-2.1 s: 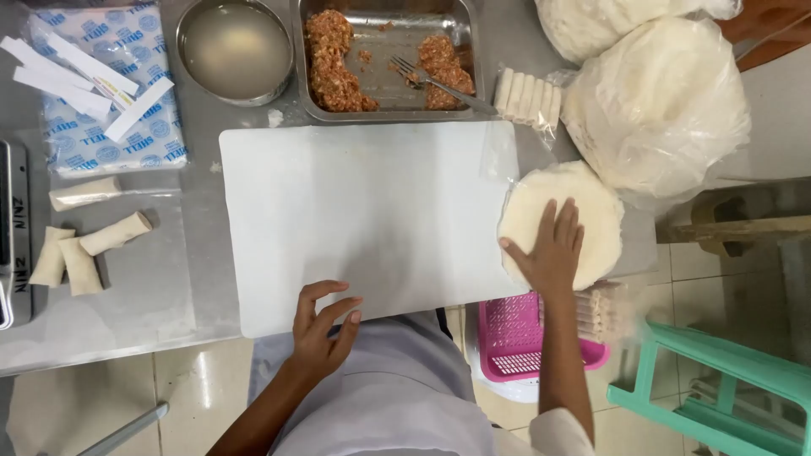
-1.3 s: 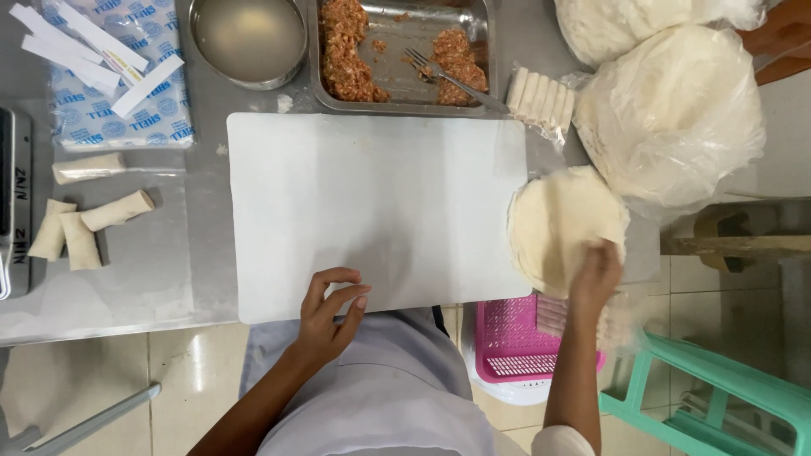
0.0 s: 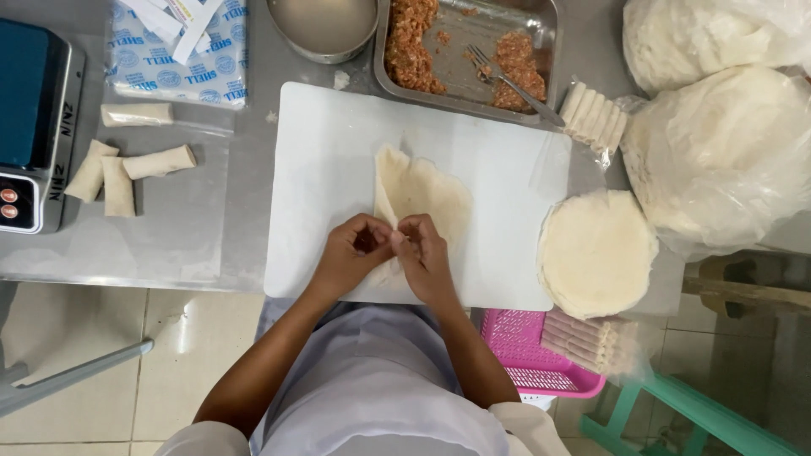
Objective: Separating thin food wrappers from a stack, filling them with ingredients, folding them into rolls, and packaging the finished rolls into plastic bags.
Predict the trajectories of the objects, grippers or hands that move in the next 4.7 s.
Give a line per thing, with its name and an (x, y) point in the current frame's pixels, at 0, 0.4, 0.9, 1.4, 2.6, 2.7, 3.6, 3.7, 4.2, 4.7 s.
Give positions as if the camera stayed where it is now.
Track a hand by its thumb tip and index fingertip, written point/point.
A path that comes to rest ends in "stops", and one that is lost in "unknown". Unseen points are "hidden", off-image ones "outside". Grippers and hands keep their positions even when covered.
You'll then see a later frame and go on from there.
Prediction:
thin round wrapper: (421, 209) (423, 210) (422, 207) (420, 209) (423, 215) (418, 226) (419, 228) (415, 226) (401, 224) (398, 252)
left hand: (399, 246)/(392, 234) (397, 251)/(390, 243) (388, 254)/(389, 248) (384, 249)/(388, 241) (364, 235)/(365, 233) (351, 232)/(352, 232) (365, 215)/(368, 209) (363, 212)/(361, 200) (348, 216)/(343, 236) (383, 228)/(379, 230)
right hand: (399, 232)/(398, 231) (407, 231)/(405, 238) (382, 254)/(392, 255) (382, 255)/(389, 254) (394, 229)/(407, 244) (402, 228)/(414, 244) (399, 230)/(391, 226) (405, 226)/(396, 225) (460, 225)/(453, 225) (392, 241)/(416, 215)

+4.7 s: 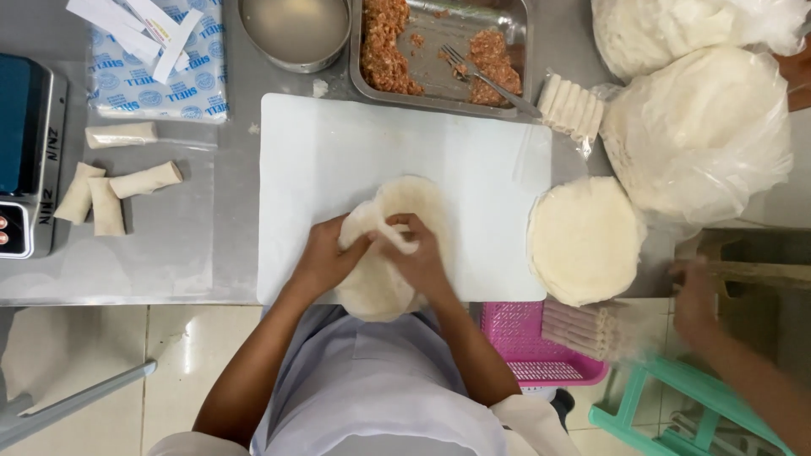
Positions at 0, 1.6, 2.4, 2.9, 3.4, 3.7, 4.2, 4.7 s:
thin round wrapper: (387, 253) (699, 329) (444, 205) (443, 205) (442, 201) (434, 202) (427, 199) (424, 199)
round cream wrapper sheets: (412, 215) (582, 239) stops
left hand: (370, 231)/(367, 234) (481, 254)/(488, 238) (387, 219)/(390, 209) (396, 227)/(397, 221) (388, 222)/(392, 228) (389, 222)/(388, 211) (389, 228)/(388, 214) (391, 235)/(387, 230)
right hand: (381, 244)/(403, 216) (632, 332)/(660, 324) (408, 233)/(412, 220) (397, 226)/(397, 229) (400, 226)/(398, 233) (408, 222)/(404, 230) (409, 226)/(401, 224) (399, 227)/(391, 236)

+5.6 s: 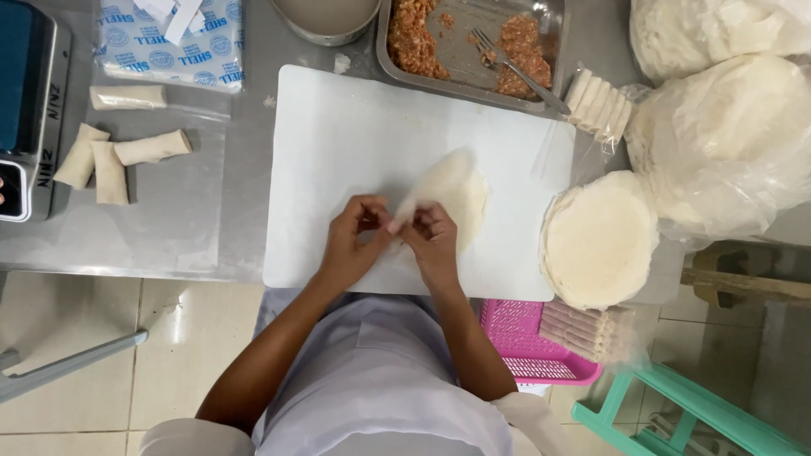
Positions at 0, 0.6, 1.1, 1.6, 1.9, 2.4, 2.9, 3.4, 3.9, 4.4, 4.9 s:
thin round wrapper: (444, 199) (416, 197) (411, 198) (404, 196) (394, 219) (397, 216) (384, 242) (384, 248) (382, 252) (392, 241) (368, 245)
left hand: (393, 223)/(386, 209) (364, 213)/(369, 209) (380, 225)/(370, 200) (368, 218)/(378, 218) (354, 224)/(356, 216) (359, 214)/(366, 202) (351, 216)/(354, 198) (371, 218)/(380, 214) (401, 231)/(378, 187) (376, 209)/(384, 201) (369, 216)/(358, 183)
right hand: (401, 222)/(403, 212) (395, 219)/(394, 213) (381, 221)/(377, 226) (383, 220)/(383, 206) (397, 216)/(391, 201) (399, 216)/(391, 202) (392, 217)/(380, 201) (387, 217)/(390, 202) (392, 209)/(379, 214) (389, 212)/(393, 200) (392, 203)/(376, 205)

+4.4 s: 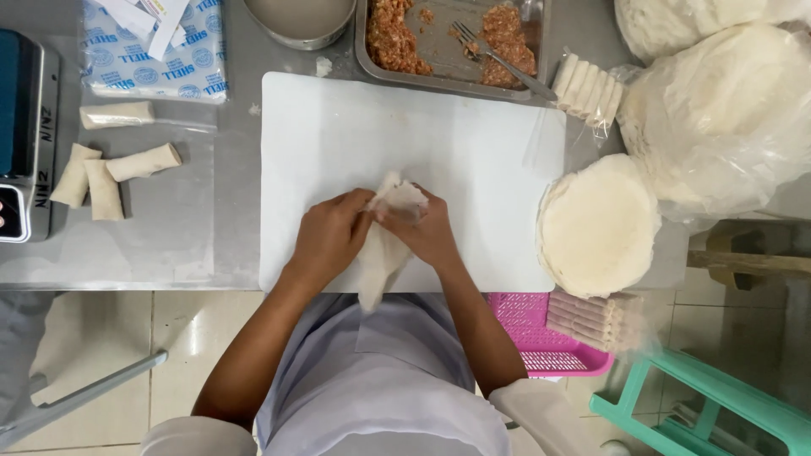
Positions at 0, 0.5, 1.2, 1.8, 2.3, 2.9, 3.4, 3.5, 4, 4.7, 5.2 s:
thin round wrapper: (384, 241) (359, 246) (329, 210) (266, 221) (386, 264) (361, 222) (351, 231) (357, 221) stops
thin round wrapper: hidden hidden (409, 211) (540, 240) (535, 235) stops
metal fork: (503, 62) (503, 62) (503, 62) (503, 62) (503, 62) (503, 62) (503, 62) (503, 62) (497, 59) (550, 19) (511, 35)
portion of minced meat filling: hidden hidden hidden hidden hidden hidden hidden hidden hidden (493, 14) outside
left hand: (364, 209)/(372, 201) (356, 216)/(344, 184) (262, 179)/(273, 188) (255, 195)/(271, 200) (359, 267)/(354, 252) (321, 221)/(308, 190) (358, 270)/(328, 227) (360, 271)/(326, 224) (357, 271)/(326, 226) (358, 269)/(327, 224) (360, 277)/(329, 225)
right hand: (379, 212)/(383, 199) (380, 202)/(365, 205) (445, 191)/(436, 194) (541, 239)/(588, 228) (422, 241)/(415, 244) (370, 146)/(401, 107) (318, 241)/(292, 187) (326, 217)/(305, 164) (495, 79)/(511, 72) (568, 23)/(582, 28) (524, 40)/(513, 46)

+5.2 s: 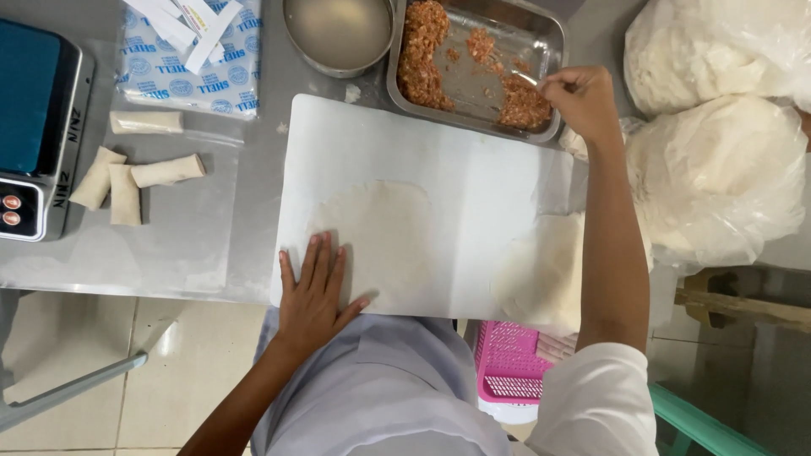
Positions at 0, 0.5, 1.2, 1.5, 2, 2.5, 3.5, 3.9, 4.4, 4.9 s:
thin round wrapper: (374, 243) (374, 243) (374, 243) (372, 244) (378, 230) (371, 232) (360, 227) (357, 226) (374, 225) (373, 223)
metal fork: (532, 82) (418, 267) (418, 263) (570, 121) (562, 133) stops
portion of minced meat filling: (483, 48) (374, 292) (382, 289) (381, 278) (381, 278) (378, 275) (368, 268) (360, 269) hidden hidden
left hand: (369, 299)/(343, 246) (369, 297)/(347, 246) (362, 309)/(349, 275) (345, 305)/(342, 308) (341, 254)/(346, 245) (355, 271)/(362, 253) (341, 275)/(346, 255) (315, 266)/(321, 258) (370, 264)/(376, 253) (379, 268)/(381, 242)
right hand: (543, 88)/(533, 92) (430, 259)/(440, 258) (439, 260)/(452, 262) (577, 135)/(603, 163) (479, 189)/(488, 167) (399, 272)/(389, 252) (394, 255)/(381, 252) (374, 257)/(367, 255) (395, 217)/(390, 209) (336, 101)/(354, 54)

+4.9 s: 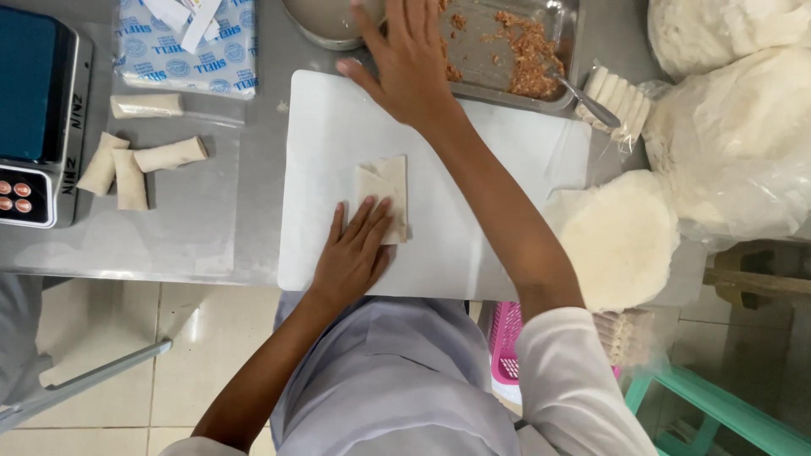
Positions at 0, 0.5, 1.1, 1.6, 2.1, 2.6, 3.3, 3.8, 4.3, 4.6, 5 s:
thin round wrapper: (381, 199) (387, 200) (388, 205) (383, 193) (384, 190) (385, 183) (377, 171) (375, 161) (359, 155) (257, 219) (140, 181)
left hand: (389, 245)/(391, 219) (393, 247)/(402, 223) (394, 244)/(396, 216) (380, 245)/(382, 231) (376, 226)/(381, 217) (367, 191)/(366, 198) (360, 169)/(360, 175) (360, 166)/(364, 155) (356, 149)/(351, 137) (225, 181)/(244, 184) (154, 211)/(124, 203)
right hand: (337, 70)/(355, 17) (400, 207)/(386, 152) (385, 207)/(358, 164) (387, 248)/(384, 226) (391, 225)/(385, 219) (389, 204)/(384, 203) (390, 177)/(382, 175) (394, 160)/(386, 154) (367, 174)/(355, 143) (371, 237)/(363, 196) (538, 237)/(558, 219)

